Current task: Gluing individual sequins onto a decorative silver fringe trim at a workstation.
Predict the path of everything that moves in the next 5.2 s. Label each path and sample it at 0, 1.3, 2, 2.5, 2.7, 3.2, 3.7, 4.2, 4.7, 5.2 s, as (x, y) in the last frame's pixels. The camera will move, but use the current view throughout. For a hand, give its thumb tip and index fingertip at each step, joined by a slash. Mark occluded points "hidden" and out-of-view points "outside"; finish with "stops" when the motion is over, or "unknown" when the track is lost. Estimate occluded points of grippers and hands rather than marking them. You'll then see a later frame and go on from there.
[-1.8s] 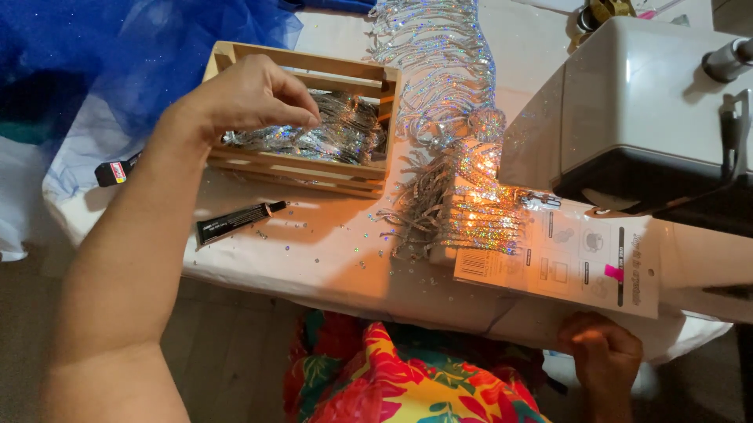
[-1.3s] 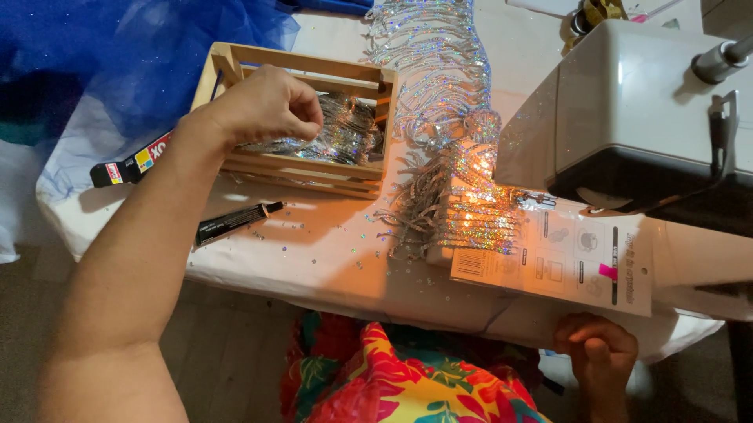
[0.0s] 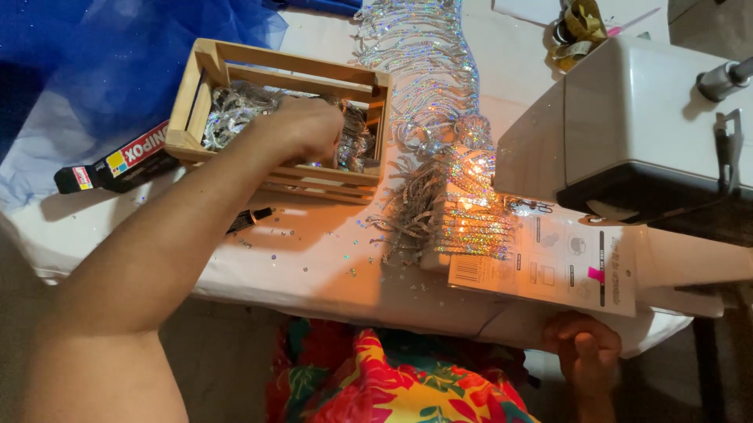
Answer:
silver sequin strand: hidden (298, 73) (423, 288) (446, 296) (451, 298) (455, 295) (445, 265) (435, 250) (450, 251) (455, 248)
left hand: (319, 144)/(317, 156) (270, 22)/(281, 40) (419, 266)/(434, 265) (433, 282)/(452, 278) (438, 288)/(455, 281) (445, 293)/(462, 283) (394, 255)/(406, 250) (364, 237)/(376, 246) (495, 312)/(485, 282) (526, 314)/(507, 264)
right hand: (581, 338)/(563, 337) (578, 340)/(556, 340) (483, 344)/(473, 337) (454, 316)/(458, 300) (463, 316)/(459, 303) (472, 312)/(472, 312) (530, 289)/(532, 292) (520, 267)/(514, 271) (515, 267)/(521, 276) (519, 270)/(521, 280)

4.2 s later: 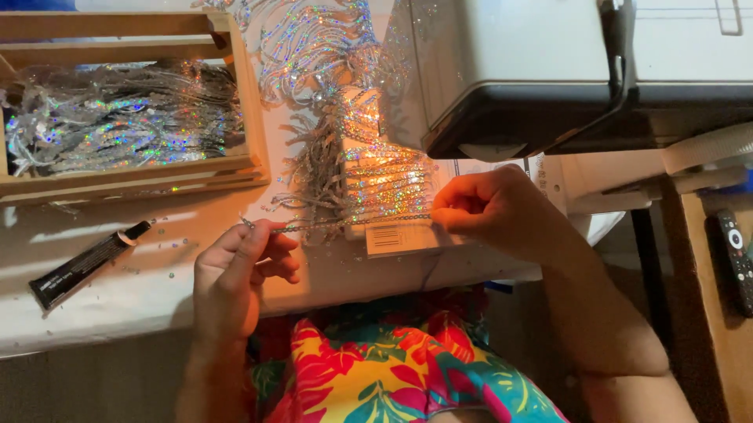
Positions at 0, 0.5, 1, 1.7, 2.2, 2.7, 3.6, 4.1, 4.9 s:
silver sequin strand: (347, 222) (359, 222) (364, 218) stops
left hand: (260, 230)/(283, 234) (418, 281)/(401, 250) (451, 273)/(422, 223) (455, 273)/(420, 228) (454, 278)/(414, 246) (454, 277)/(415, 243) (461, 277)/(421, 234) (448, 275)/(408, 224) (444, 276)/(413, 219)
right hand: (442, 218)/(437, 223) (437, 218)/(446, 228) (441, 222)/(445, 232) (447, 220)/(447, 232) (446, 220)/(446, 229) (442, 221)/(444, 229) (457, 233)/(466, 238) (465, 257)/(465, 249) (452, 242)/(435, 219)

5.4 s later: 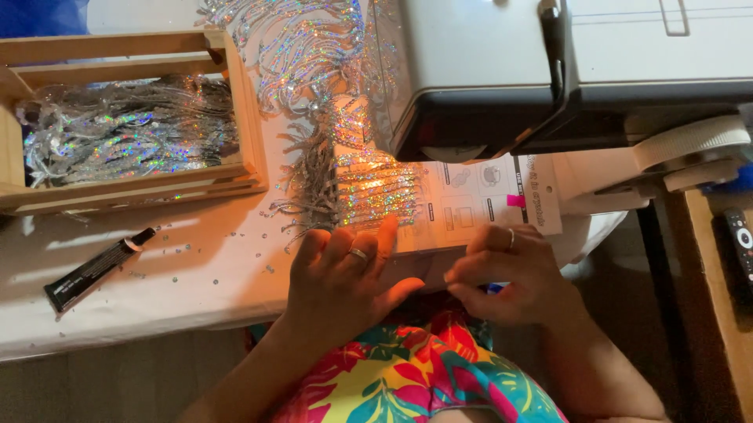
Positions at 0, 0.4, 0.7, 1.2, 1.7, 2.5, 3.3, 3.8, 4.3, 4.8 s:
left hand: (424, 280)/(395, 222) (428, 281)/(398, 222) (427, 278)/(398, 220) (425, 277)/(393, 223) (426, 278)/(412, 245) (432, 277)/(409, 225) (434, 280)/(405, 228) (432, 281)/(404, 229) (342, 255)/(340, 264) (92, 114)/(8, 163)
right hand: (447, 283)/(454, 278) (433, 293)/(471, 288) (435, 260)/(451, 256) (429, 256)/(454, 253) (430, 258)/(444, 249) (437, 241)/(430, 229) (433, 239)/(421, 222) (444, 231)/(436, 222) (506, 292)/(533, 310) (489, 260)/(486, 253)

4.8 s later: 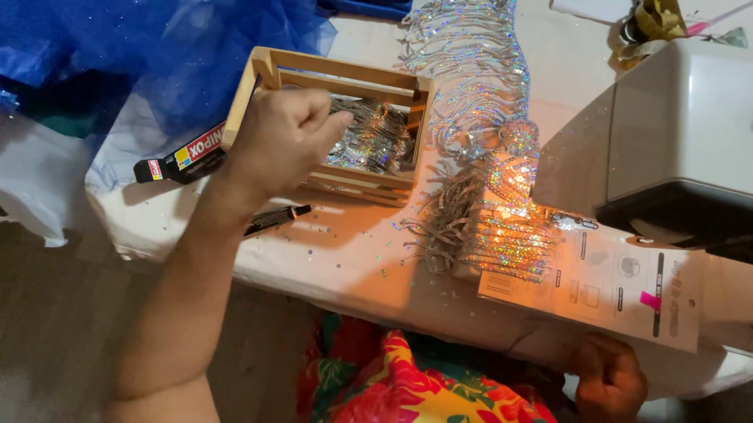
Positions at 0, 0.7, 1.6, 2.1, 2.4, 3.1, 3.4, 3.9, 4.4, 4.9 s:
silver sequin strand: hidden hidden (371, 164) (495, 336) (494, 337) (505, 336) (500, 332) (518, 338) (535, 291) (528, 288)
left hand: (345, 116)/(293, 134) (372, 173)/(370, 167) (384, 158)/(370, 162) (503, 341)/(499, 337) (501, 336)/(499, 340) (514, 338)/(518, 331) (512, 329)/(513, 327) (523, 326)/(523, 333) (532, 286)/(531, 288) (527, 282)/(512, 289)
right hand: (590, 349)/(588, 341) (579, 352)/(585, 359) (592, 406)/(590, 392) (539, 357)/(612, 356) (530, 345)/(601, 355) (532, 345)/(598, 355) (528, 363)/(575, 375) (546, 323)/(555, 337) (554, 286)/(576, 296) (558, 284)/(566, 293)

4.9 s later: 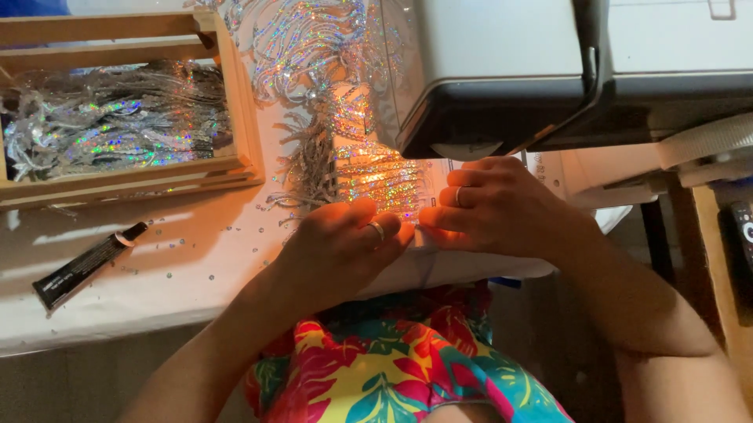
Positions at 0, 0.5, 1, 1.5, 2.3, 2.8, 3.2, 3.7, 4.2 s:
silver sequin strand: (416, 226) (417, 225) (410, 228) (350, 231) (367, 227) (370, 226) (351, 238) stops
left hand: (397, 231)/(387, 243) (395, 231)/(383, 244) (389, 235)/(378, 244) (318, 238)/(316, 238) (425, 290)/(393, 246) (424, 289)/(414, 227) (361, 267)/(352, 251) (167, 140)/(179, 140) (212, 151)/(214, 145)
right hand: (435, 217)/(442, 225) (429, 228)/(444, 227) (428, 240)/(435, 230) (430, 245)/(439, 230) (435, 243)/(437, 233) (447, 244)/(431, 231) (487, 240)/(505, 249) (512, 262)/(542, 286) (507, 278)/(543, 303)

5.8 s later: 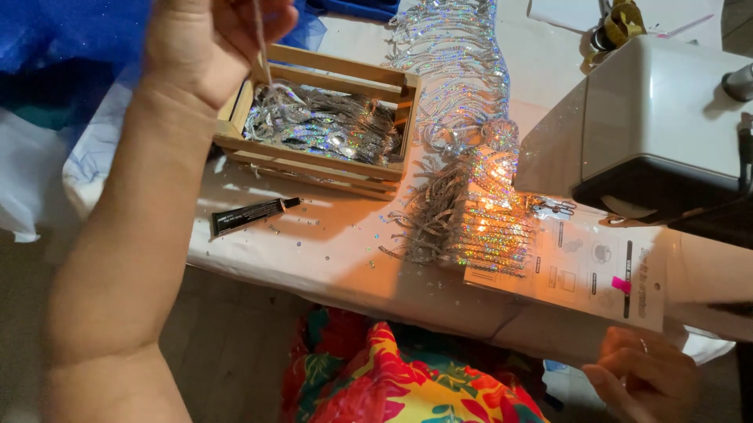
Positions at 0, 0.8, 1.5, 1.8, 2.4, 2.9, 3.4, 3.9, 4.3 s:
silver sequin strand: (262, 49) (365, 93) (464, 315) (464, 313) (496, 323) (501, 324) (502, 327) stops
left hand: outside (349, 95)/(349, 92) (458, 316)/(445, 316) (453, 311)/(445, 312) (483, 331)/(484, 324) (493, 328)/(486, 324) (497, 334)/(485, 328) stops
right hand: (580, 367)/(603, 390) (571, 372)/(591, 386) (468, 339)/(510, 325) (473, 337)/(519, 326) (508, 339)/(515, 337) (511, 343)/(521, 344) (505, 332)/(514, 327) (511, 324)/(521, 337) (509, 338)/(521, 331)

